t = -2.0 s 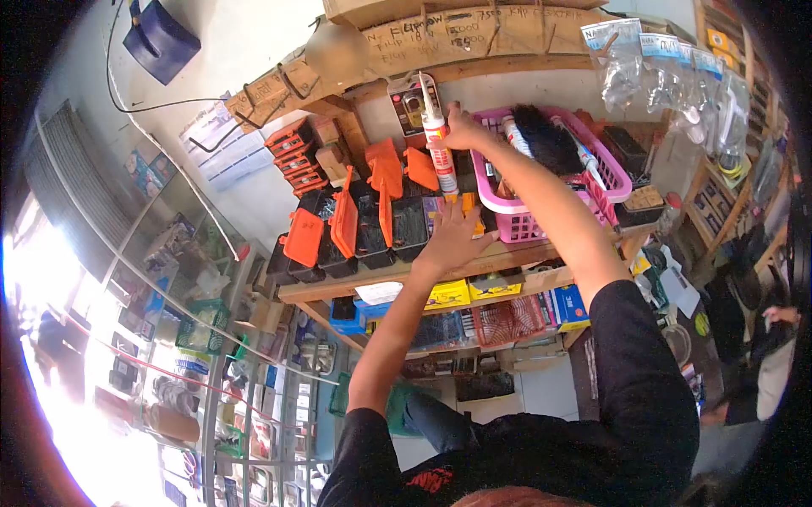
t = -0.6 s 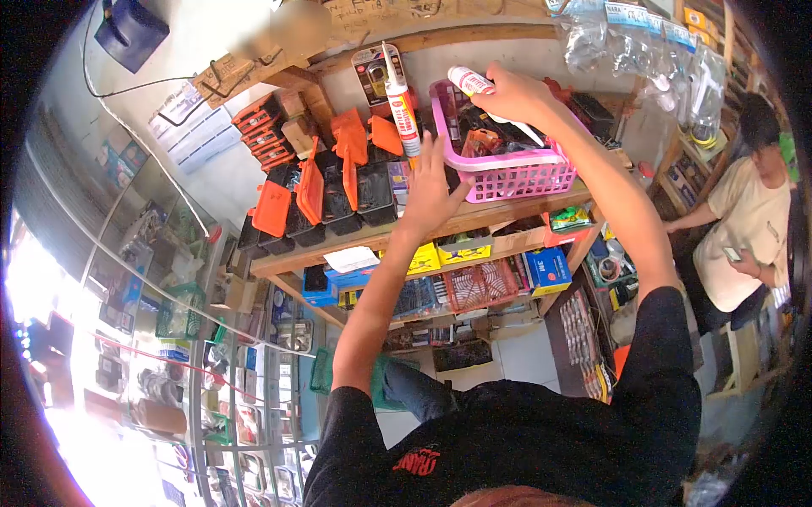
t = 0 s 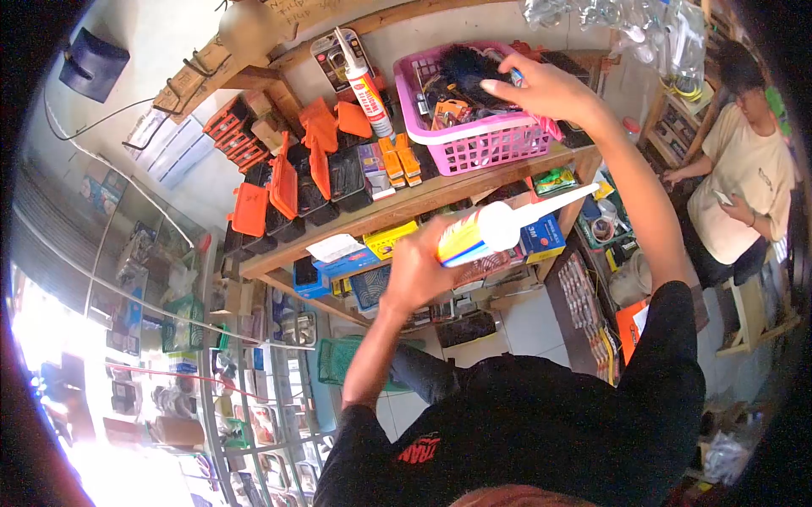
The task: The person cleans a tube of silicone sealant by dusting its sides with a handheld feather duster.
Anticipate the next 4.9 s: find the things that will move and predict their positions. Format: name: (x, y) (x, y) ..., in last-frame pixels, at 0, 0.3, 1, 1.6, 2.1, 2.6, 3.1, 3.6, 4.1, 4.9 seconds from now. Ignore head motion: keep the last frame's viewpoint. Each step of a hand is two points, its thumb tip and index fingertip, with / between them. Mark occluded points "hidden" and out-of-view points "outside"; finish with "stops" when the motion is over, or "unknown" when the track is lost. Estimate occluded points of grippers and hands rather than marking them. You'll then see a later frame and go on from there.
white silicone sealant tube: (482, 233) (477, 288) (433, 357) (428, 371) (438, 378) (438, 377) (442, 365) (447, 366) stops
black feather duster with pink handle: (485, 79) (488, 82) (453, 254) (433, 294) (435, 321) (447, 311) (450, 292) (453, 278) (454, 292) (447, 301)
left hand: (475, 259)/(461, 222) (490, 318)/(471, 291) (449, 362)/(445, 352) (440, 374)/(433, 362) (442, 375)/(446, 363) (422, 356)/(437, 342) (419, 353)/(440, 345) (422, 348)/(451, 341) (419, 351)/(447, 343) (427, 346)/(447, 342)
right hand: (490, 88)/(508, 71) (517, 106)/(532, 103) (541, 312)/(537, 292) (521, 310)/(515, 297) (514, 311)/(512, 302) (515, 291)/(520, 292) (523, 284)/(529, 286) (528, 282)/(528, 276) (528, 292)/(524, 283) (519, 297)/(513, 289)

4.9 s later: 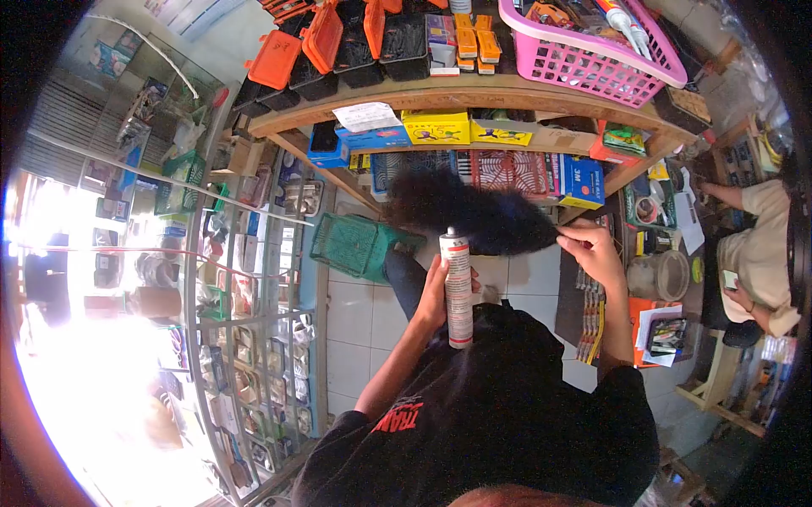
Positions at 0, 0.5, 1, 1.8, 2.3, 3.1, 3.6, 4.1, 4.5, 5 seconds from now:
white silicone sealant tube: (458, 289) (459, 294) (453, 294) (453, 297) (449, 298) (446, 303) (447, 305) (452, 299) stops
black feather duster with pink handle: (482, 217) (488, 230) (494, 230) (498, 213) (493, 221) (495, 225) (487, 240) (493, 234) (496, 224) (489, 240)
right hand: (561, 244)/(558, 233) (571, 249)/(567, 237) (579, 250)/(573, 237) (579, 249)/(573, 239) (575, 248)/(570, 237) (574, 253)/(568, 242) (572, 256)/(565, 247) (576, 262)/(568, 256) (578, 252)/(571, 245) (576, 258)/(569, 251)

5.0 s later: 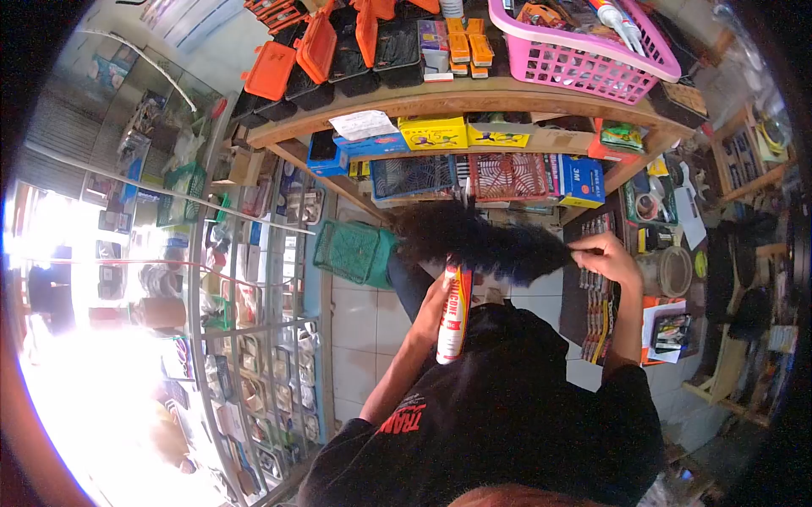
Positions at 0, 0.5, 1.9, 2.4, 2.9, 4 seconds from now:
white silicone sealant tube: (454, 307) (464, 298) (481, 299) (483, 303) (484, 296) (474, 293)
black feather duster with pink handle: (488, 243) (503, 228) (468, 206) (468, 223) (469, 191) (460, 180)
left hand: (445, 276)/(473, 279) (449, 272)/(477, 267) (473, 265)/(496, 273) (472, 265)/(497, 282) (479, 266)/(500, 276) (463, 268)/(488, 276)
right hand: (576, 258)/(569, 252) (581, 264)/(575, 257) (559, 263)/(550, 223) (569, 253)/(570, 261) (564, 240)/(569, 227) (557, 245)/(551, 223)

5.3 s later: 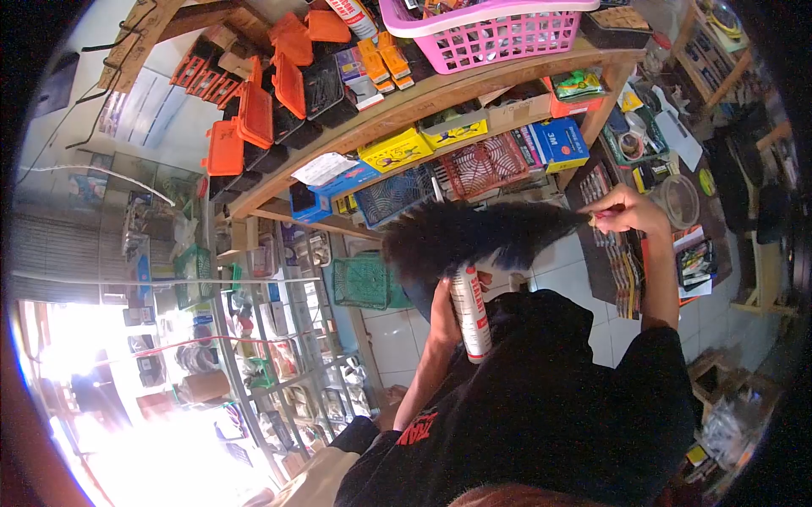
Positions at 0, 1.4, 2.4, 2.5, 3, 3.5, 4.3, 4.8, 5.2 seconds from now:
black feather duster with pink handle: (488, 236) (498, 238) (492, 218) (489, 234) (483, 250) (491, 249) (410, 254) (397, 244) (399, 230)
left hand: (443, 273)/(475, 270) (445, 272)/(469, 266) (454, 271)/(475, 263) (445, 275)/(470, 268) (455, 283)/(479, 278) (449, 291)/(476, 292) (468, 280)/(486, 275) (453, 276)/(489, 281) (474, 283)/(474, 263)
right hand: (600, 225)/(585, 215) (612, 231)/(598, 224) (606, 234)/(593, 229) (602, 235)/(591, 229) (597, 246)/(582, 237) (610, 253)/(601, 252) (523, 251)/(525, 265) (503, 256)/(504, 252) (500, 251)/(503, 255)

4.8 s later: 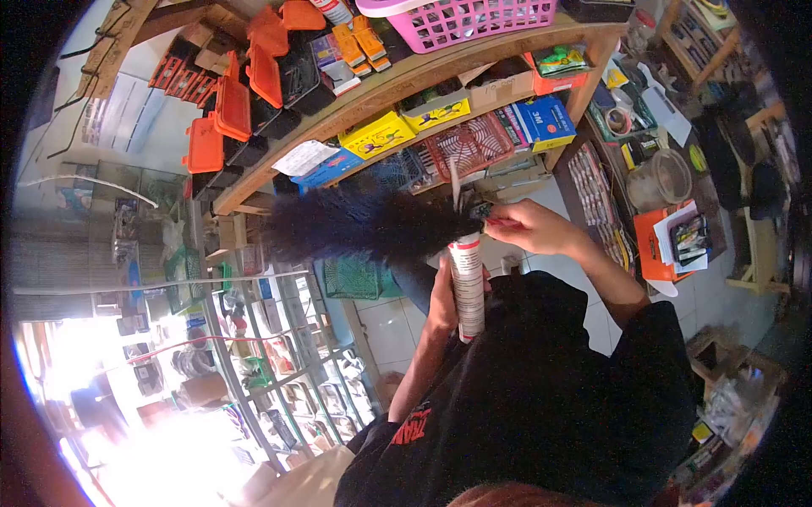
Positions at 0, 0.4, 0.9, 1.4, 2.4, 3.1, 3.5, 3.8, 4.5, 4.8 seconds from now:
white silicone sealant tube: (468, 285) (469, 282) (468, 284) (463, 283) (463, 291) (455, 297) (460, 293) (466, 289) (467, 290) (457, 293)
black feather duster with pink handle: (381, 227) (382, 213) (381, 234) (374, 241) (367, 266) (375, 264) (377, 258) (383, 256) (373, 262) (383, 257)
left hand: (441, 258)/(479, 261) (463, 264)/(462, 244) (448, 262)/(471, 256) (435, 260)/(472, 262) (452, 273)/(466, 263) (428, 273)/(459, 265) (434, 270)/(463, 262) (439, 263)/(464, 255) (439, 266)/(466, 260) (446, 274)/(457, 261)
right hand: (492, 233)/(492, 230) (488, 229)/(492, 233) (486, 234)/(489, 230) (480, 220)/(489, 241) (467, 226)/(481, 239) (480, 232)/(477, 216) (481, 224)/(485, 232) (492, 217)/(498, 221) (475, 234)/(476, 219) (478, 229)/(481, 218)

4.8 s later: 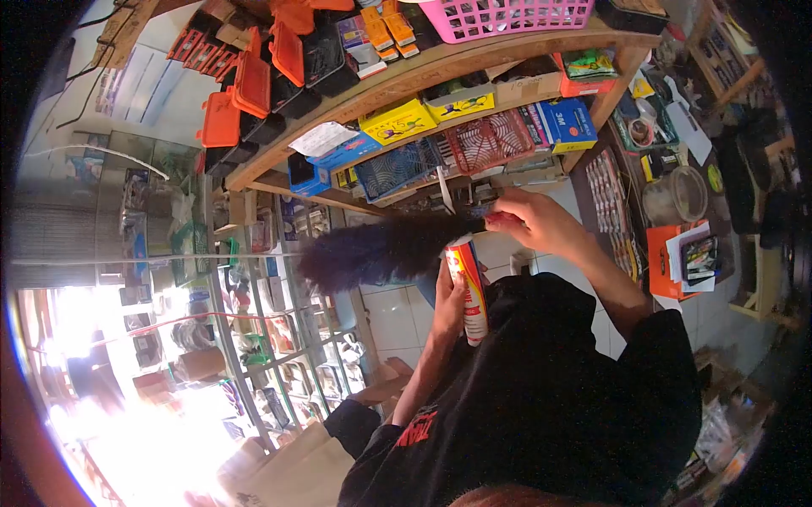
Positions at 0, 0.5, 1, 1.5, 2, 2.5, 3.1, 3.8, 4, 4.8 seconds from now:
white silicone sealant tube: (467, 289) (467, 291) (466, 294) (464, 296) (462, 301) (454, 303) (456, 297) (456, 289) (457, 291) (465, 287)
black feather duster with pink handle: (396, 247) (389, 235) (386, 241) (386, 245) (393, 265) (404, 252) (401, 245) (407, 225) (409, 236) (422, 237)
left hand: (458, 269)/(470, 257) (461, 272)/(466, 255) (461, 275)/(466, 258) (453, 272)/(469, 260) (435, 271)/(464, 264) (420, 274)/(456, 264) (422, 265)/(462, 262) (426, 261)/(455, 253) (426, 260)/(456, 253) (436, 254)/(465, 251)
right hand: (495, 228)/(499, 216) (490, 224)/(506, 239) (494, 238)/(502, 238) (494, 252)/(496, 238) (496, 220)/(507, 238) (509, 215)/(515, 226) (516, 233)/(517, 223) (513, 244)/(507, 234) (516, 246)/(517, 231) (513, 206)/(535, 234)

